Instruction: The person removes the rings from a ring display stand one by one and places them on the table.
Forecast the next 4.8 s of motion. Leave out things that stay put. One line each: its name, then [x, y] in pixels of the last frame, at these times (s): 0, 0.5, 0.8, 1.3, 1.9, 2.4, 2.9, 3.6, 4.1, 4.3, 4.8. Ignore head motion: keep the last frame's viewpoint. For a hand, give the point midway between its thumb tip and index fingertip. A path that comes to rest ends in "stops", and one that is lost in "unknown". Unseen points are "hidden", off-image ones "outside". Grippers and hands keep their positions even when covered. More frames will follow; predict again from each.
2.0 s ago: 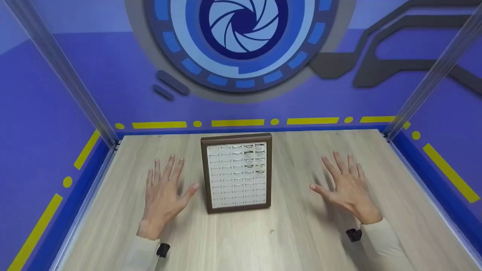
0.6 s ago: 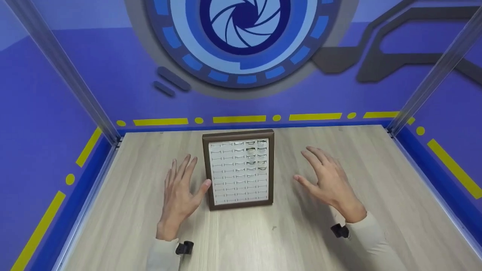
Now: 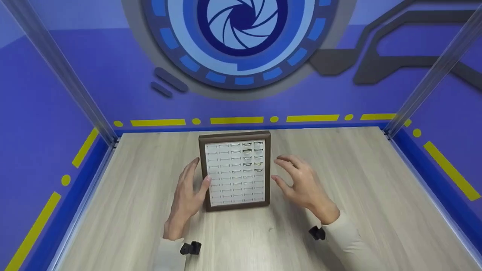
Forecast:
gold ring: [259, 170] [259, 170] [258, 170] [258, 169] [258, 170] [258, 170] [258, 171] [261, 172] [268, 173] [271, 174] [278, 179]
right hand: [276, 171] [263, 175] [260, 173] [260, 173] [262, 173] [263, 174] [264, 175] [266, 175] [273, 180] [274, 181] [281, 185]

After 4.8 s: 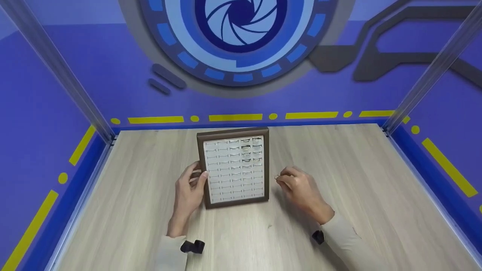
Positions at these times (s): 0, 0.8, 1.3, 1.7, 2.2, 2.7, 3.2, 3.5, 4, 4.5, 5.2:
gold ring: [277, 177] [285, 185] stops
right hand: [280, 183] [288, 189] [288, 190] [288, 190] [286, 182] [278, 171] [268, 164] [263, 163] stops

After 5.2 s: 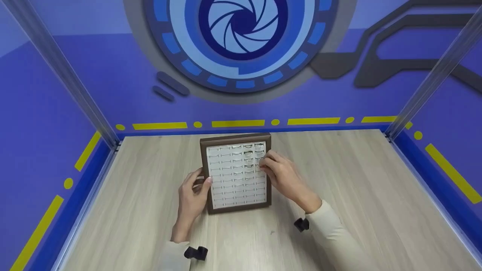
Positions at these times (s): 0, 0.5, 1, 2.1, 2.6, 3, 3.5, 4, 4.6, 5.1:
gold ring with stone: [261, 165] [262, 167] [264, 169] [288, 183] [294, 189] [296, 190] stops
right hand: [262, 170] [264, 173] [267, 175] [293, 188] [298, 193] [299, 196] [300, 196] [300, 197] [301, 196] [298, 186]

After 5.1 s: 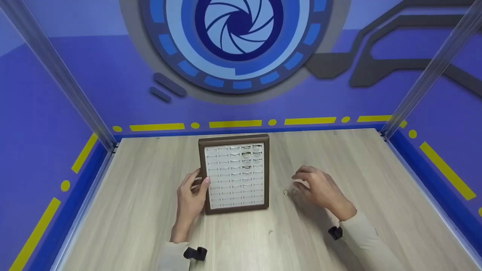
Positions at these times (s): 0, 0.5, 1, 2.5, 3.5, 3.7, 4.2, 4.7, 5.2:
thin metal ring: [258, 160] [258, 160] [258, 160] [258, 159] [259, 161] [261, 163] [266, 166] [275, 169] [286, 177]
right hand: [295, 185] [283, 177] [271, 168] [261, 164] [263, 166] [264, 167] [270, 170] [278, 173] [289, 180]

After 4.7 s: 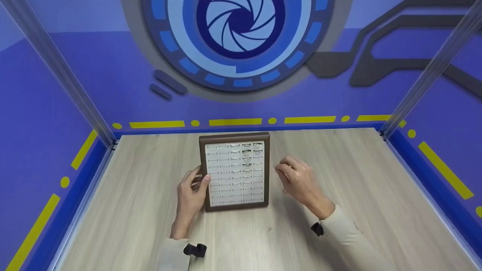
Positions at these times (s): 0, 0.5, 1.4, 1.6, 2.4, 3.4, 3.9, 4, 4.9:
thin metal ring: [275, 167] [285, 175] [300, 185] [300, 187] [301, 190] [301, 190] hidden hidden hidden
right hand: [278, 170] [288, 178] [302, 189] [303, 190] [305, 193] [304, 193] [298, 183] [296, 181] [276, 163]

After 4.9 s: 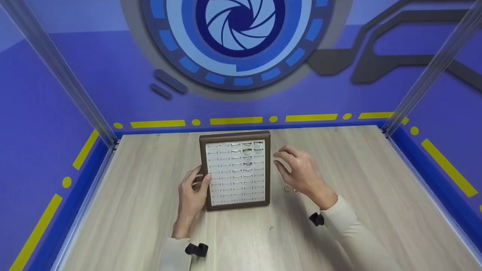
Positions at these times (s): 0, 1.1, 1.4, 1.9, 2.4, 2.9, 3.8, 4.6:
thin metal ring: [258, 150] [259, 149] [258, 149] [258, 149] [259, 150] [260, 151] [274, 159] [287, 181]
right hand: [277, 162] [261, 153] [261, 153] [262, 153] [264, 154] [265, 155] [278, 164] [291, 187]

